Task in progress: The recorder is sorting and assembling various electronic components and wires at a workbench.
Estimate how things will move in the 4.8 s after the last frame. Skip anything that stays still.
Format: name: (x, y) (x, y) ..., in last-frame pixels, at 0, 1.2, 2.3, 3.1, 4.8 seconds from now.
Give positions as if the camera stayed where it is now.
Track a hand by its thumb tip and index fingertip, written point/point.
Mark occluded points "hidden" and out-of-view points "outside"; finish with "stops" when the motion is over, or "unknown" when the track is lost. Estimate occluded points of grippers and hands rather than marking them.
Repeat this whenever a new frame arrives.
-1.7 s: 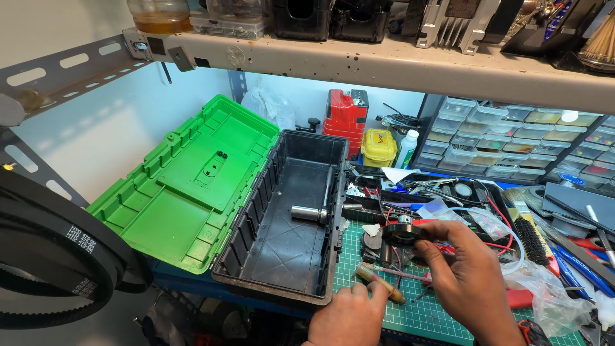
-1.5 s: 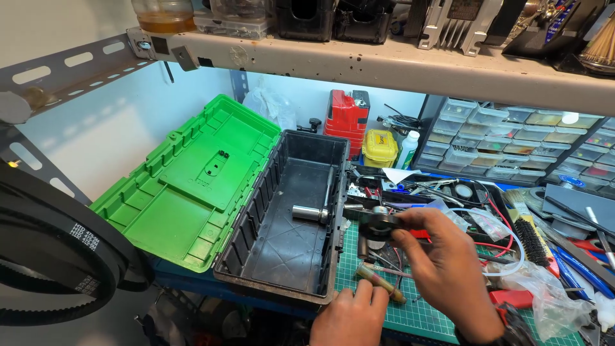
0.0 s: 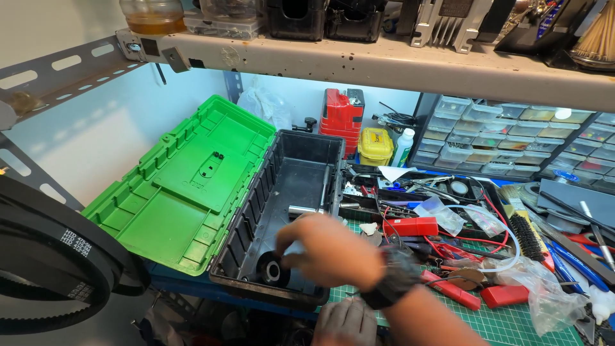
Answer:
brown translucent tube: hidden (386, 232) (292, 239) (308, 274) (319, 274)
small clear plastic wrapper: hidden hidden hidden (468, 267) (397, 213)
short thin black wire: hidden (429, 293) (441, 282) (431, 288) (431, 288)
right hand: (291, 263)/(287, 255) (393, 240)/(379, 223) (464, 289)/(461, 284) (447, 328)/(463, 342) (414, 227)/(409, 226)

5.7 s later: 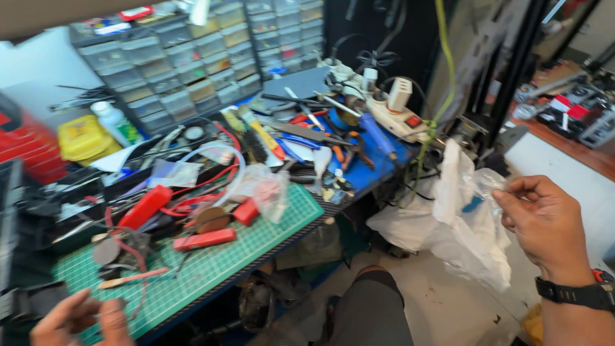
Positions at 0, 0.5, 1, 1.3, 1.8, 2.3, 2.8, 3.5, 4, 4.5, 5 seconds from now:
small clear plastic wrapper: (488, 185) (480, 214) hidden hidden hidden hidden hidden hidden hidden hidden hidden
small black and brass part: (337, 190) (337, 190) (337, 190) (337, 190) (337, 190) (337, 190) (330, 195) (343, 184) (361, 159) (352, 188) (357, 229)
right hand: (493, 195)/(501, 191) (490, 224)/(492, 218) (498, 212)/(503, 214) (432, 209)/(435, 216) (322, 208)/(337, 174) (322, 204)/(317, 177) (331, 201)/(337, 187) (348, 186)/(350, 183) (364, 155)/(366, 135) (352, 184)/(347, 178) (363, 223)/(361, 211)

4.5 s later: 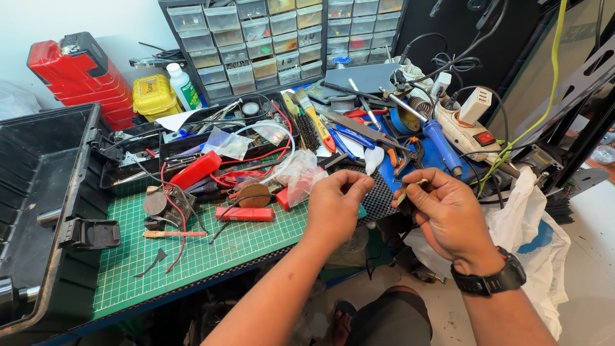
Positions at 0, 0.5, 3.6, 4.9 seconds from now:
small black and brass part: (408, 192) (408, 234) hidden hidden
small brush with red handle: (175, 234) (175, 234) (195, 215) (191, 221)
left hand: (370, 183)/(367, 184) (398, 228)/(413, 237) unknown
right hand: (411, 189)/(406, 181) (417, 229)/(419, 217) (215, 241)/(218, 242) (225, 219)/(222, 208)

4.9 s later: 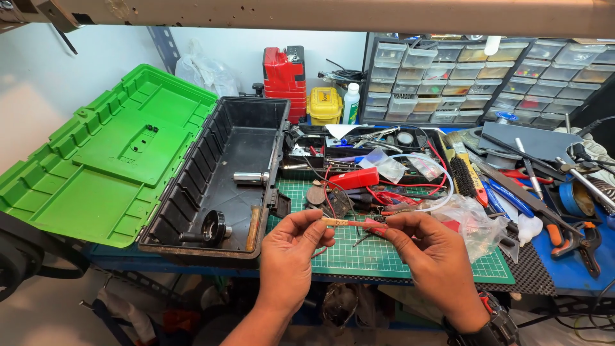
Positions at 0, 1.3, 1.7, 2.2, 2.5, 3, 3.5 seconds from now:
small brush with red handle: (352, 223) (355, 231) (356, 230) (353, 229) (358, 231) outside hidden
left hand: (321, 225)/(324, 215) (329, 237)/(319, 213) (328, 237)/(320, 213) (325, 235)/(321, 216) (327, 236)/(327, 224) (309, 226)/(306, 212) (254, 181)/(251, 180)
right hand: (389, 234)/(386, 224) (362, 240)/(364, 224) (366, 238)/(369, 221) (369, 237)/(370, 225) (386, 242)/(389, 232) outside outside

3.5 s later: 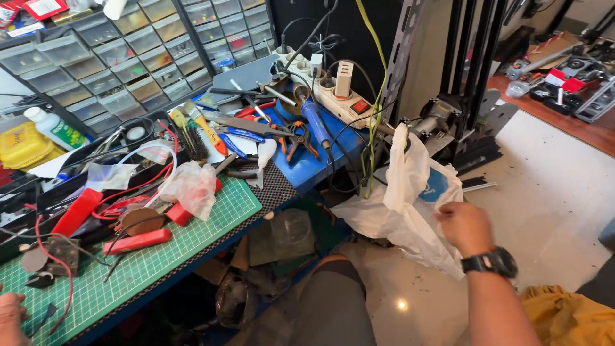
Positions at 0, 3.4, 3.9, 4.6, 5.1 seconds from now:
white plastic bag with blue print: (408, 202) (411, 182) (444, 185) (377, 237) (286, 258)
left hand: (15, 296)/(19, 295) (34, 321)/(9, 307) (79, 307)/(33, 296) (352, 252)/(354, 243) (141, 307)/(200, 256)
right hand: (444, 215)/(447, 208) (439, 115)/(443, 122) (479, 107)/(482, 113) (404, 276)/(412, 225) (334, 263)/(367, 206)

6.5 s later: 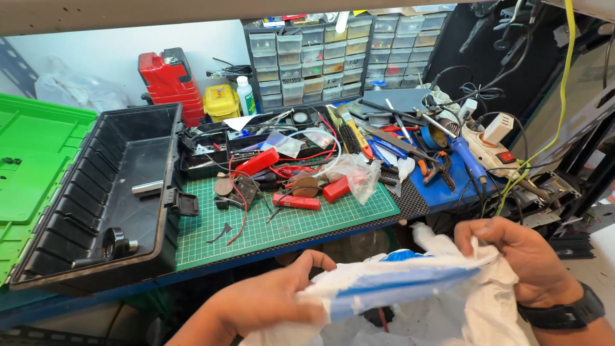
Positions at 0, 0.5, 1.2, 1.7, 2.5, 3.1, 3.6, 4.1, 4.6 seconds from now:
white plastic bag with blue print: (404, 298) (414, 280) (426, 284) (411, 281) (406, 310) (418, 285) (488, 112) (394, 101) (397, 92)
left hand: (320, 291)/(330, 270) (358, 276)/(360, 257) (424, 291)/(407, 227) (355, 226)/(364, 225) (375, 305)/(374, 278) (366, 285)/(374, 285) (420, 76)/(427, 102) (342, 83)/(351, 94) (365, 73)/(317, 50)
right hand: (475, 237)/(466, 245) (443, 251)/(447, 222) (454, 241)/(437, 210) (458, 299)/(501, 242) (434, 272)/(423, 277) (457, 331)/(470, 301) (526, 60)/(539, 42) (426, 56)/(439, 41) (423, 47)/(433, 25)

